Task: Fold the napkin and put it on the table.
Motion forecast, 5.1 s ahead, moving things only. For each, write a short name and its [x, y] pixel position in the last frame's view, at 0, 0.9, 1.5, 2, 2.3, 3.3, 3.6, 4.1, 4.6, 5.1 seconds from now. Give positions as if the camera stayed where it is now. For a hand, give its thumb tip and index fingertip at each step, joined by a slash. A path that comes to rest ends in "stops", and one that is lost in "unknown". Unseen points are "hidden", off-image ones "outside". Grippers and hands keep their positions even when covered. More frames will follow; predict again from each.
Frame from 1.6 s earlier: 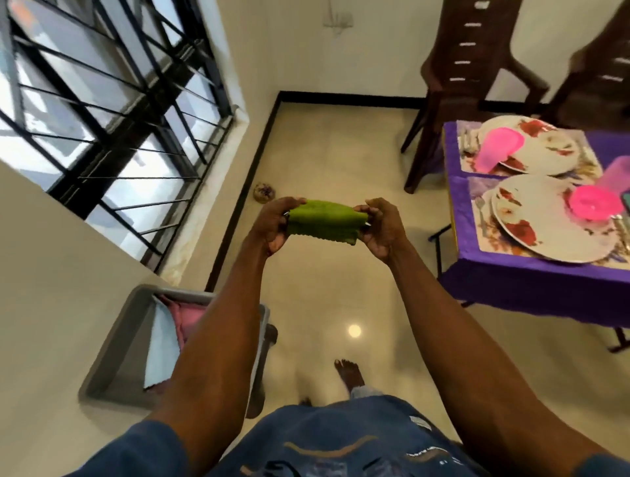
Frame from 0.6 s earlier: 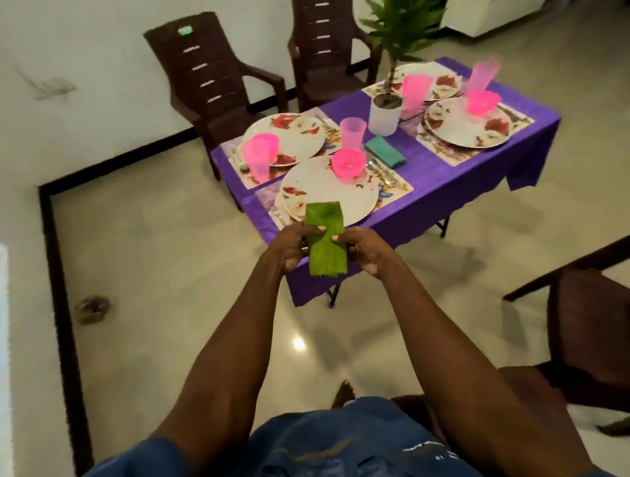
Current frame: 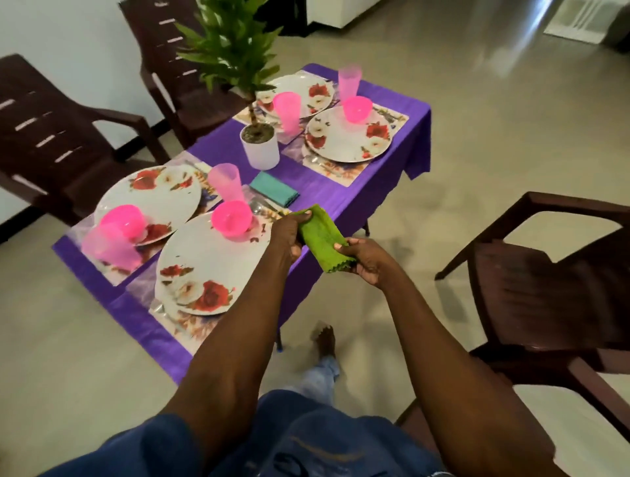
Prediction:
green napkin: [324, 238] [401, 122] [396, 88] [374, 88] [377, 86] [386, 78] [386, 78] hidden hidden hidden
left hand: [313, 218]/[315, 215] [376, 109]/[378, 105] [380, 81]/[381, 82] [368, 79]/[367, 81] [367, 81]/[365, 82] [381, 114]/[374, 117] [387, 162]/[379, 171] [409, 269]/[400, 279] [369, 374]/[363, 387] outside
right hand: [333, 250]/[330, 247] [408, 125]/[406, 122] [403, 94]/[401, 88] [381, 89]/[377, 88] [386, 83]/[380, 76] [388, 100]/[386, 106] [383, 146]/[379, 152] [386, 245]/[379, 254] [328, 348]/[322, 357] outside

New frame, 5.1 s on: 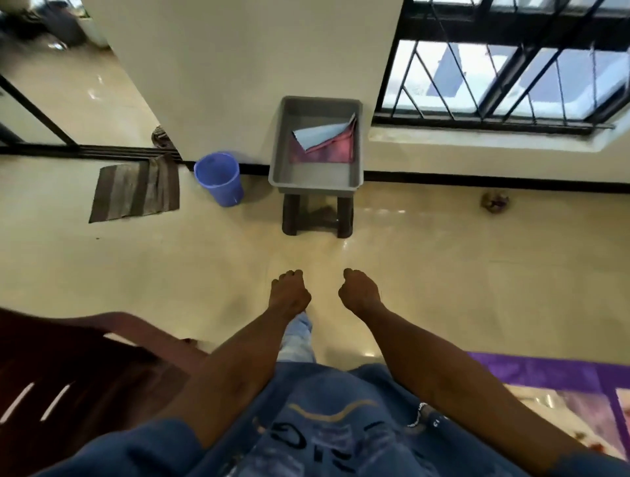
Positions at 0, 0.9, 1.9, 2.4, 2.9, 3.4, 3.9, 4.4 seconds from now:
pink napkin: [330, 150] [330, 150] [330, 150] [328, 149] [326, 125] [314, 91] [306, 64] [312, 62]
left hand: [302, 290]/[298, 282] [296, 133]/[295, 129] [314, 134]/[312, 131] [311, 140]/[312, 137] [308, 124]/[305, 119] [311, 83]/[309, 79] [306, 58]/[305, 58] [292, 25]/[297, 25]
right hand: [348, 288]/[348, 282] [342, 136]/[341, 134] [337, 144]/[339, 129] [341, 144]/[338, 132] [334, 113]/[335, 114] [320, 64]/[316, 69] [317, 36]/[310, 37] [336, 37]/[341, 44]

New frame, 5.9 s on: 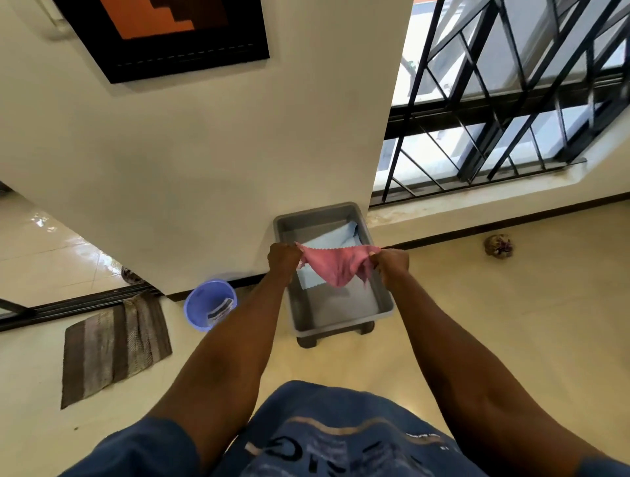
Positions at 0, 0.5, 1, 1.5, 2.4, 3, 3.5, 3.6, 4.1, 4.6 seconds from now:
pink napkin: [339, 264] [342, 292] [342, 286] [338, 284] [327, 255] [322, 225] [328, 189] [331, 197] [326, 195] [339, 199]
left hand: [304, 255]/[301, 257] [337, 264]/[339, 266] [336, 259]/[337, 265] [334, 262]/[337, 260] [316, 226]/[318, 226] [279, 207]/[288, 198] [287, 154]/[290, 153] [289, 156]/[294, 154] [286, 167]/[293, 160] [301, 167]/[301, 163]
right hand: [371, 260]/[371, 256] [345, 267]/[343, 266] [354, 260]/[347, 264] [349, 263]/[339, 262] [335, 247]/[336, 239] [351, 194]/[349, 196] [358, 166]/[355, 166] [366, 167]/[361, 168] [356, 168]/[354, 165] [372, 166]/[369, 161]

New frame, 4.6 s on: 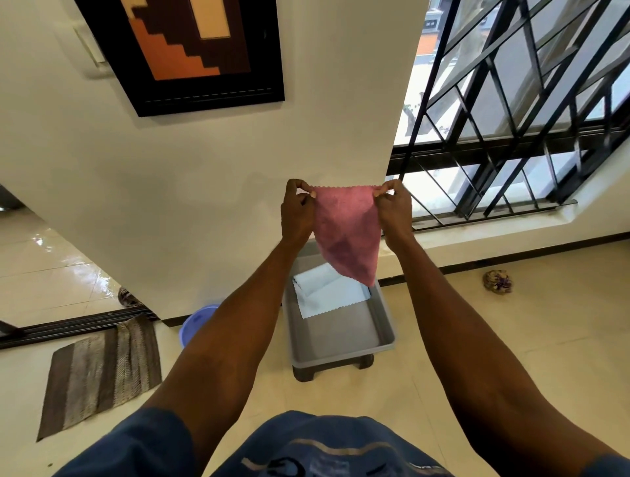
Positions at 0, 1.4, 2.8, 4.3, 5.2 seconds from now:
pink napkin: [348, 229] [343, 210] [333, 234] [378, 274] [608, 258]
left hand: [311, 198]/[311, 194] [319, 200]/[328, 183] [308, 212]/[307, 206] [367, 256]/[370, 256] [560, 237]/[589, 237]
right hand: [378, 200]/[375, 195] [371, 201]/[364, 178] [366, 209]/[364, 210] [394, 265]/[392, 265] outside

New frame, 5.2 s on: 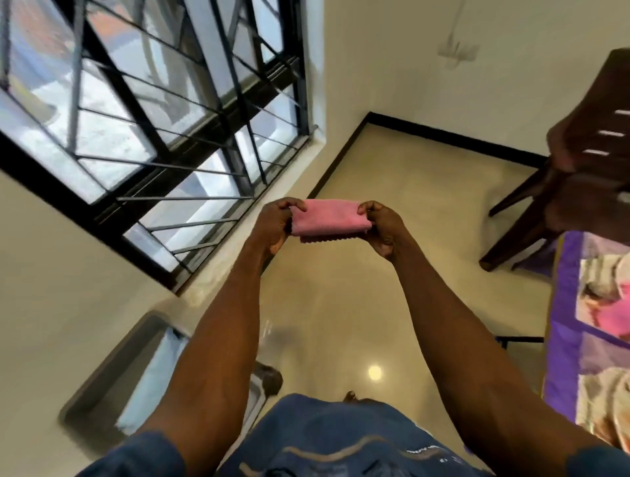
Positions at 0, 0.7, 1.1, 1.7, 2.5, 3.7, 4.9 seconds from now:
pink napkin: [330, 219] [463, 154] [506, 135] [595, 121] outside outside [622, 258]
left hand: [290, 223]/[305, 213] [441, 157]/[453, 142] [512, 129]/[511, 136] [601, 119]/[595, 127] outside outside outside
right hand: [361, 223]/[358, 215] [483, 163]/[489, 156] [520, 133]/[517, 132] [586, 124]/[583, 128] outside outside [589, 268]/[583, 280]

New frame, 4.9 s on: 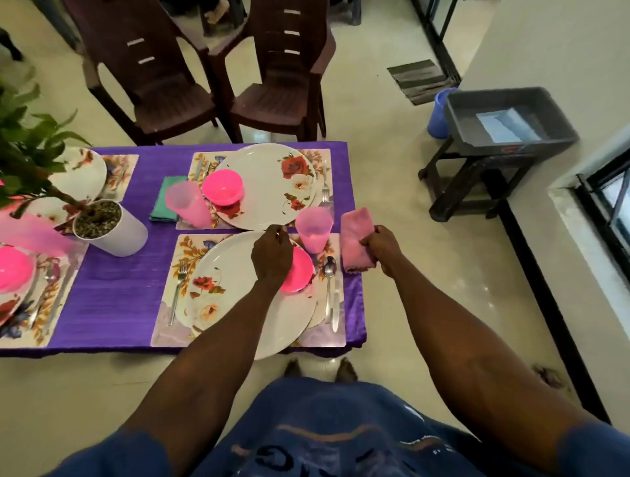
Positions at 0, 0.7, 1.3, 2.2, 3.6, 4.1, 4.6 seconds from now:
pink napkin: [357, 240] [340, 221] [338, 224] [353, 226] hidden hidden hidden
left hand: [279, 230]/[281, 230] [273, 229]/[272, 231] [272, 224]/[273, 228] [421, 209]/[419, 208] [492, 122]/[490, 121] [513, 94]/[516, 94] [498, 109]/[504, 109]
right hand: [364, 243]/[362, 236] [346, 226]/[351, 220] [340, 240]/[344, 226] [448, 231]/[442, 224] [541, 129]/[538, 132] [534, 118]/[538, 121] [522, 141]/[530, 145]

